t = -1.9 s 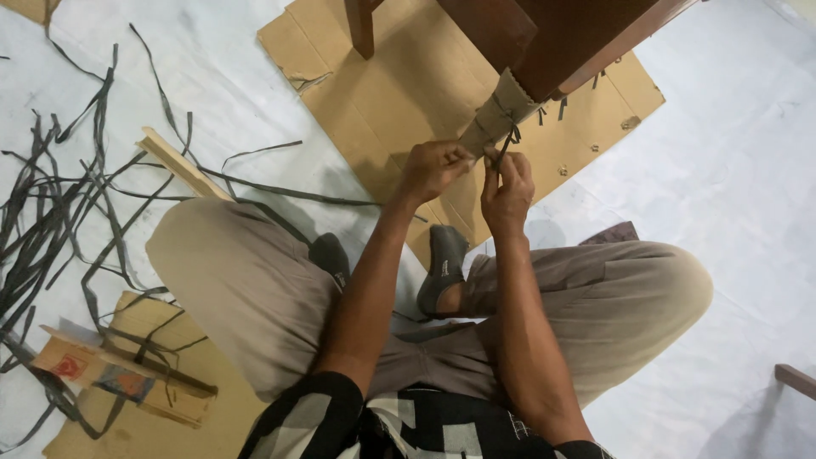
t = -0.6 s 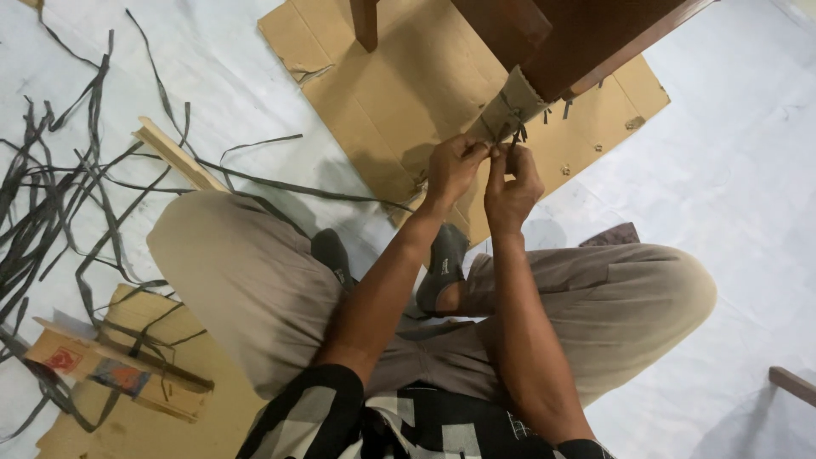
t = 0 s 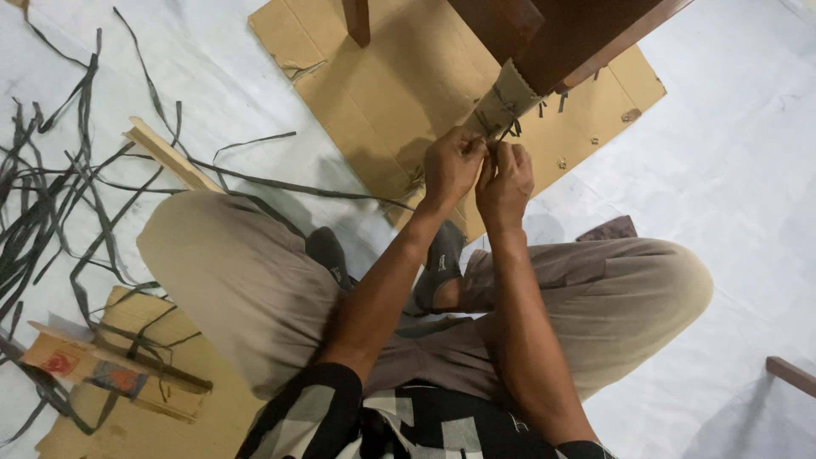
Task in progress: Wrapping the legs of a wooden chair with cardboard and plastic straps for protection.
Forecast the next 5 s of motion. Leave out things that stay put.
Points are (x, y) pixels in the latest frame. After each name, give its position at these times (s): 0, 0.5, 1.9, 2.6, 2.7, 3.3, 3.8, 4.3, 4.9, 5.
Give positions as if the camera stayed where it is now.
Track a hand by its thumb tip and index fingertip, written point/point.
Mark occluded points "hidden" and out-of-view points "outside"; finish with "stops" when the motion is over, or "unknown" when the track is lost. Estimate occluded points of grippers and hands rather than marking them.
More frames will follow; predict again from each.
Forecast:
black plastic strap: (249, 142) (249, 142) (249, 142) (249, 142) (249, 142) (249, 142) (232, 143) (241, 165) (403, 183) (424, 171)
left hand: (481, 145)/(478, 141) (481, 153)/(485, 145) (486, 161)/(481, 152) (391, 187)/(389, 181) (371, 188)/(369, 182) (258, 211)/(243, 200) (245, 205)/(247, 201) (283, 193)/(286, 193) (399, 221)/(402, 218) (403, 214)/(405, 209)
right hand: (487, 150)/(488, 153) (492, 152)/(490, 150) (531, 154)/(525, 154) (404, 209)/(401, 203) (392, 217)/(393, 207) (370, 227)/(374, 215) (369, 222)/(372, 212) (367, 213)/(368, 204) (419, 160)/(404, 163) (438, 173)/(426, 172)

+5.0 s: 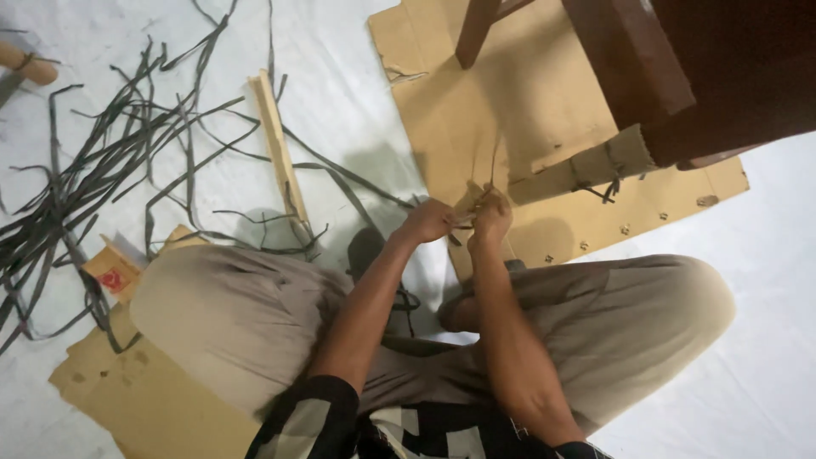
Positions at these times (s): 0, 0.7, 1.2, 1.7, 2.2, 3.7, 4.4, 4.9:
black plastic strap: (485, 189) (541, 218) (544, 225) (527, 197) (520, 206) (526, 194) (528, 194) (532, 190)
left hand: (451, 225)/(453, 221) (536, 168)/(557, 135) (536, 170)/(537, 171) (513, 194)/(509, 190) (524, 195)/(516, 198) (517, 195)/(510, 199) (532, 175)/(526, 184) (520, 204)/(525, 193)
right hand: (497, 193)/(485, 190) (595, 166)/(589, 178) (564, 190)/(561, 198) (557, 202)/(552, 206) (520, 202)/(517, 208) (526, 203)/(526, 200) (536, 197)/(528, 203) (530, 198)/(527, 205)

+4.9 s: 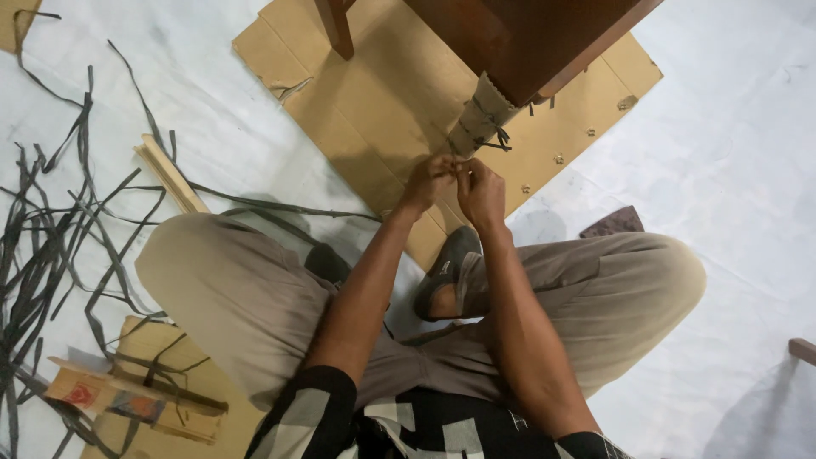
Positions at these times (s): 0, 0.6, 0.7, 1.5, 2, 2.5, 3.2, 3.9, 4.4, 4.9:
left hand: (457, 176)/(459, 164) (448, 168)/(441, 171) (453, 167)/(446, 167) (436, 153)/(436, 155) (452, 185)/(449, 183) (460, 158)/(456, 166) (459, 158)/(456, 167) (460, 162)/(455, 167) (455, 154)/(454, 151) (457, 148)/(456, 144)
right hand: (460, 169)/(461, 177) (474, 166)/(477, 168) (477, 164)/(478, 168) (487, 158)/(484, 167) (467, 170)/(462, 163) (462, 170)/(465, 167) (465, 168)/(471, 166) (459, 173)/(458, 166) (463, 173)/(466, 174) (460, 180)/(464, 189)

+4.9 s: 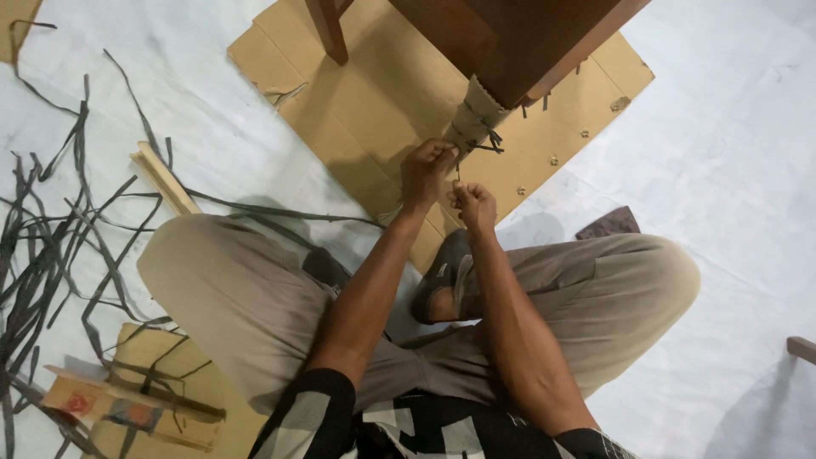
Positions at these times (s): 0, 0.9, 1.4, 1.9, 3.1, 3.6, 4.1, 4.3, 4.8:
black plastic strap: hidden hidden hidden hidden (272, 254) (308, 209) (324, 208) (329, 193) (352, 192)
left hand: (455, 151)/(454, 147) (428, 171)/(430, 166) (398, 214)/(400, 208) (362, 244)/(363, 238) (291, 258)/(278, 248) (323, 226)/(311, 208) (330, 238)/(325, 222) (318, 239)/(310, 226) (284, 248)/(270, 242)
right hand: (458, 182)/(462, 191) (435, 221)/(440, 221) (407, 234)/(409, 230) (368, 248)/(369, 244) (336, 247)/(336, 237) (340, 222)/(338, 217) (321, 202)/(325, 202) (340, 173)/(337, 175) (365, 132)/(359, 129)

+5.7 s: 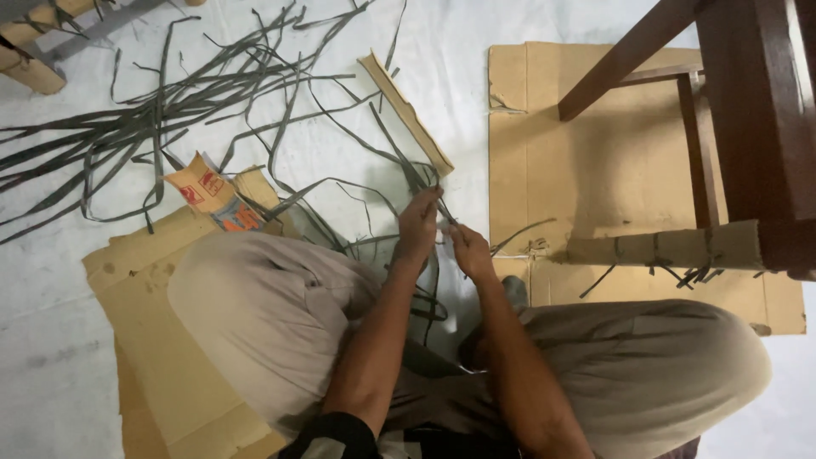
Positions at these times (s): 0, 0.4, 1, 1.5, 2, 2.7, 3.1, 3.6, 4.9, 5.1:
black plastic strap: (454, 224) (473, 212) (516, 248) (516, 310) (508, 300) (515, 308) (521, 300) (520, 266) (519, 278) (525, 277)
left hand: (434, 204)/(442, 190) (458, 226)/(473, 221) (409, 209)/(400, 202) (462, 219)/(443, 204) (530, 251)/(548, 241) (545, 254)/(527, 257) (530, 242)/(522, 239) (517, 259)/(510, 263) (515, 283)/(515, 281) (510, 281)/(515, 281)
right hand: (450, 229)/(447, 229) (495, 205)/(488, 196) (530, 247)/(524, 248) (549, 309)/(541, 318) (559, 285)/(553, 283) (540, 280)/(538, 272) (553, 281)/(553, 275) (533, 288)/(529, 291) (527, 285)/(528, 288) (536, 280)/(542, 278)

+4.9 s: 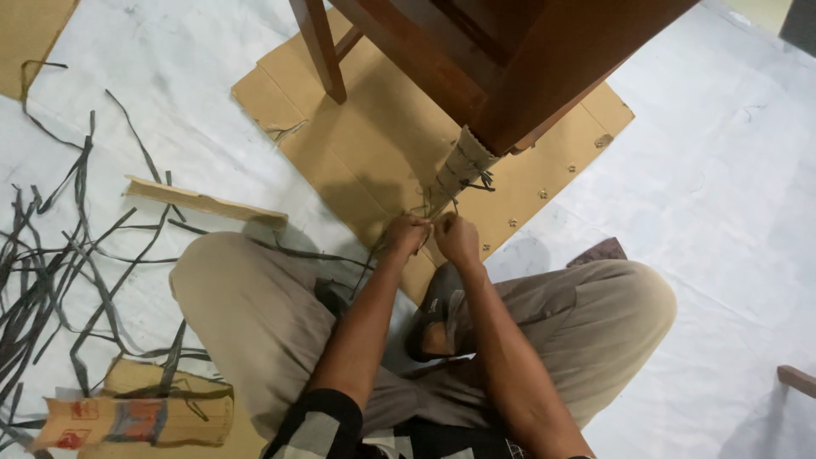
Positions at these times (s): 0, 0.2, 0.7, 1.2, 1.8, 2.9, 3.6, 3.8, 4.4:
black plastic strap: (428, 223) (430, 220) (432, 219) (436, 215) (439, 214) (441, 214) (441, 207) (439, 209) (434, 212)
left hand: (429, 229)/(430, 226) (426, 231)/(431, 225) (426, 228)/(427, 221) (430, 213)/(428, 218) (436, 214)/(439, 209) (424, 213)/(420, 214) (415, 204)/(414, 205) (416, 209)/(420, 209) (427, 219)/(432, 213)
right hand: (435, 225)/(440, 225) (434, 219)/(439, 211) (443, 223)/(440, 216) (441, 219)/(441, 223) (446, 218)/(444, 219) (456, 218)/(458, 224) (464, 213)/(467, 216) (458, 219)/(460, 220) (443, 219)/(438, 210)

